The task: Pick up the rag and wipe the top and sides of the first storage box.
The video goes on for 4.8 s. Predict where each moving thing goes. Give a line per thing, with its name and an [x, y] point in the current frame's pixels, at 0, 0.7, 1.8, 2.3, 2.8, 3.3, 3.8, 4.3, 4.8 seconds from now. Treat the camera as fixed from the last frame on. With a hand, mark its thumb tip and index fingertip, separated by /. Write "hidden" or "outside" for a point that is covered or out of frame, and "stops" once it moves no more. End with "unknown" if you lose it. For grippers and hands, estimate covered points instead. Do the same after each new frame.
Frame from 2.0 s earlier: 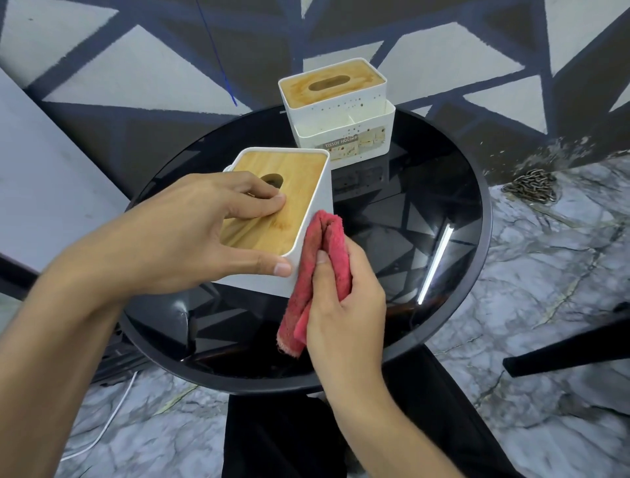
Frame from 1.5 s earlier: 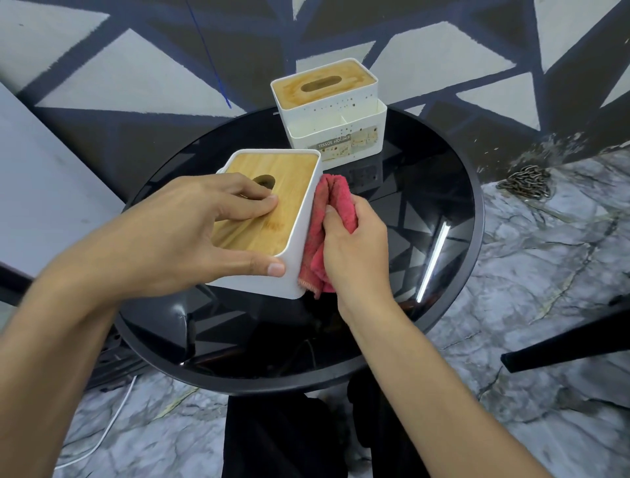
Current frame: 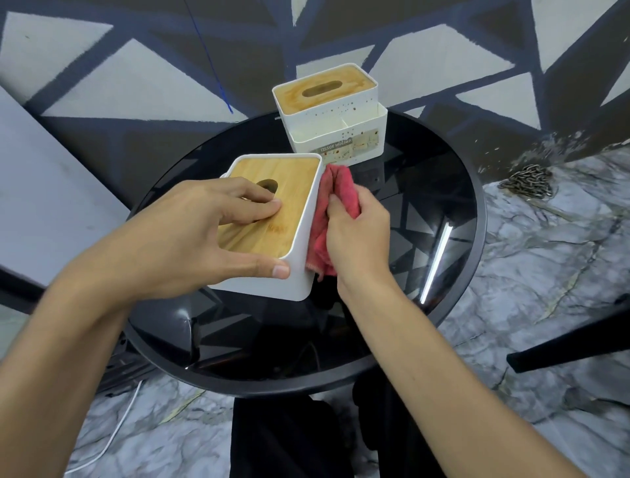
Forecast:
white storage box with wooden lid: [272, 225] [270, 226] [247, 232] [266, 239] [268, 238] [270, 231] [263, 197] [271, 192] [257, 185]
pink-red rag: [330, 215] [315, 276] [337, 275] [350, 267] [352, 268] [353, 268] [361, 254] [341, 240] [333, 222]
left hand: [289, 270]/[287, 205] [289, 270]/[286, 200] [283, 244]/[260, 214] [325, 198]/[267, 206] [319, 209]/[262, 225] [301, 184]/[258, 212] [237, 150]/[241, 187] [215, 152]/[232, 178] [204, 146]/[232, 172]
right hand: [334, 195]/[320, 191] [318, 250]/[314, 217] [341, 244]/[335, 222] [355, 236]/[352, 218] [357, 236]/[353, 219] [358, 237]/[356, 220] [368, 224]/[362, 205] [344, 209]/[339, 184] [332, 196]/[325, 164]

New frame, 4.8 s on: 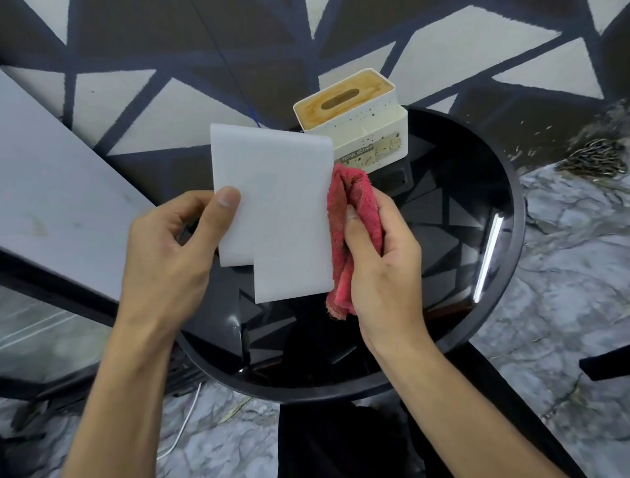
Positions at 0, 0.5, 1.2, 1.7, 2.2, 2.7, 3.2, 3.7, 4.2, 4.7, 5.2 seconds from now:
white storage box with wooden lid: [274, 210] [281, 215] [282, 220] [276, 216] [257, 207] [271, 209] [281, 234] [277, 247] [285, 254] [298, 253] [291, 255]
pink-red rag: [351, 235] [357, 201] [342, 159] [331, 218] [319, 282] [341, 266] [372, 227] [399, 230] [412, 222] [388, 227] [385, 230]
left hand: [223, 182]/[251, 200] [232, 192]/[252, 201] [224, 190]/[250, 198] [208, 176]/[238, 187] [206, 174]/[221, 183] [229, 181]/[238, 182] [259, 212]/[256, 215] [288, 205]/[267, 219] [327, 215]/[288, 229] [350, 221]/[301, 225] [348, 231]/[299, 238]
right hand: [349, 210]/[340, 180] [343, 182]/[336, 156] [325, 163]/[319, 150] [314, 208]/[302, 211] [311, 236]/[290, 229] [333, 227]/[312, 214] [366, 200]/[353, 176] [393, 202]/[371, 196] [398, 188]/[380, 197] [388, 220]/[386, 218] [392, 235]/[394, 228]

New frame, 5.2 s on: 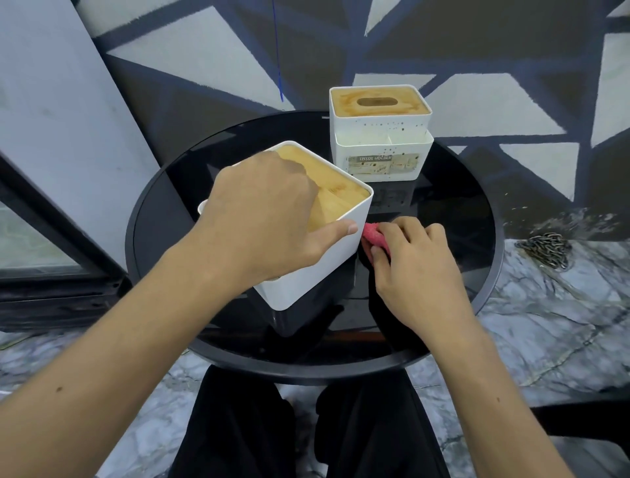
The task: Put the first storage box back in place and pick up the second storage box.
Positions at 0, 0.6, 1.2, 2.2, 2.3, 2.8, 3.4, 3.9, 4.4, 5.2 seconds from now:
white storage box with wooden lid: [295, 225] [273, 222] [276, 222] [241, 148] [242, 137] [235, 133] [239, 135] [235, 132] stops
pink-red rag: [375, 239] [410, 272] stops
left hand: [360, 222]/[300, 214] [225, 178]/[246, 134] [244, 209]/[260, 178] [224, 136]/[211, 113] [226, 121]/[214, 102] [219, 118]/[209, 103] [220, 116]/[209, 101] [211, 120]/[197, 94] [273, 157]/[270, 131] [370, 109]/[358, 75]
right hand: [383, 245]/[385, 239] [343, 223]/[379, 177] [262, 243]/[314, 204] [270, 147]/[286, 113] [267, 132]/[283, 102] [255, 126]/[268, 102] [260, 127]/[270, 103] [258, 124]/[276, 96] [300, 178]/[308, 150] [430, 92]/[448, 62]

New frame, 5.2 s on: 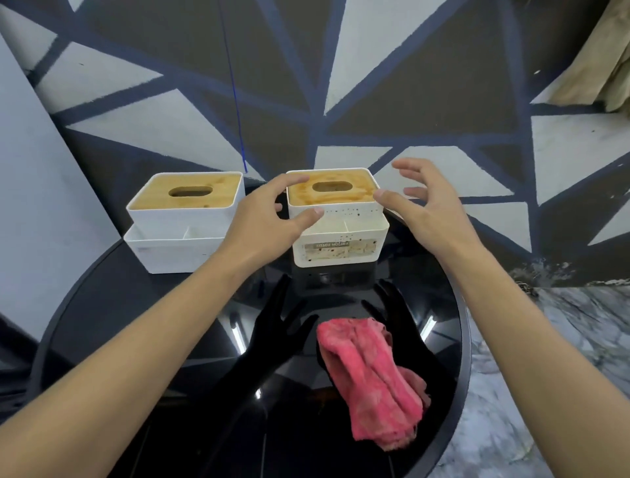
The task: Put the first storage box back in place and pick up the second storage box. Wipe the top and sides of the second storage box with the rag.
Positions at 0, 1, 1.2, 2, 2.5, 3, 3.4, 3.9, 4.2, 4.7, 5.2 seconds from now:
stained, labelled white storage box with wooden lid: [337, 217] [340, 216] [339, 212] [195, 356] [204, 375] [194, 384] [218, 361] stops
pink-red rag: [372, 379] [372, 379] [372, 379] [372, 379] [372, 379] [372, 379] [372, 379] [350, 363] [347, 354] [361, 345] [269, 277]
left hand: [320, 204]/[308, 170] [327, 207]/[310, 176] [324, 201]/[305, 168] [126, 400]/[130, 303] [153, 411]/[148, 327] [81, 374]/[111, 308] [113, 353]/[129, 309] [128, 377]/[163, 316] [128, 378]/[162, 315] [89, 336]/[120, 301] [97, 440]/[131, 284]
right hand: [378, 188]/[394, 159] [354, 203]/[364, 178] [353, 198]/[365, 170] [210, 361]/[240, 289] [218, 389]/[248, 309] [216, 393]/[256, 296] [315, 336]/[309, 306] [330, 366]/[337, 317] [332, 369]/[339, 324] [358, 338]/[333, 315] [266, 242]/[229, 221]

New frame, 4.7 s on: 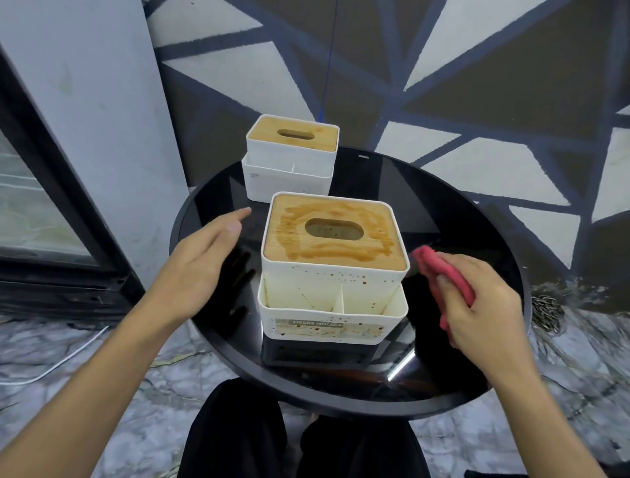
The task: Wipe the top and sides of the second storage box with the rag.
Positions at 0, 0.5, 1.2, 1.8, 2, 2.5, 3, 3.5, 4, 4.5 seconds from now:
pink-red rag: [445, 283] [418, 194] [314, 214] [310, 224] [306, 229] [334, 187] [312, 205] [311, 241] [329, 209] [314, 233]
left hand: [241, 224]/[253, 207] [295, 277]/[286, 188] [302, 283]/[294, 197] [302, 280]/[293, 199] [303, 281]/[291, 200] [305, 279]/[293, 200] [303, 281]/[292, 200] [303, 279]/[296, 200] [301, 280]/[291, 204] [304, 277]/[290, 201]
right hand: [443, 277]/[428, 253] [414, 169]/[399, 142] [291, 202]/[279, 185] [291, 222]/[273, 204] [291, 234]/[271, 217] [315, 174]/[298, 159] [296, 206]/[274, 195] [294, 253]/[274, 247] [305, 193]/[287, 180] [288, 233]/[267, 230]

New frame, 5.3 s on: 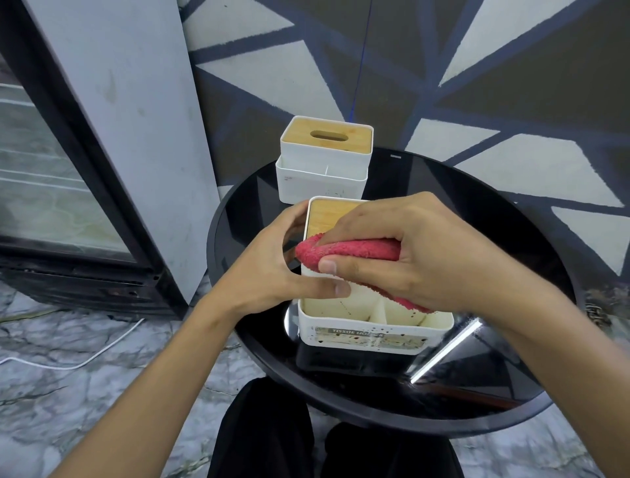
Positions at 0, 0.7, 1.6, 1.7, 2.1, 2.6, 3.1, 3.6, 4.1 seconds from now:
stained, labelled white storage box with wooden lid: [372, 286] [375, 285] [373, 278] [373, 279] [386, 289] [429, 300] [426, 294] [426, 294] [420, 297]
pink-red rag: [356, 256] [363, 254] [419, 242] [424, 244] [439, 243] [465, 230] [435, 224] [421, 241] [430, 305]
left hand: [342, 290]/[333, 204] [335, 280]/[329, 208] [399, 317]/[320, 228] [402, 318]/[320, 229] [389, 316]/[319, 257] [419, 347]/[356, 240] [380, 341]/[394, 206] [388, 330]/[385, 212] [385, 331]/[389, 214]
right hand: [324, 258]/[311, 246] [336, 242]/[326, 234] [401, 213]/[389, 195] [405, 213]/[393, 196] [420, 207]/[408, 191] [443, 183]/[429, 172] [402, 180]/[391, 176] [380, 210]/[372, 204] [385, 295]/[383, 310]

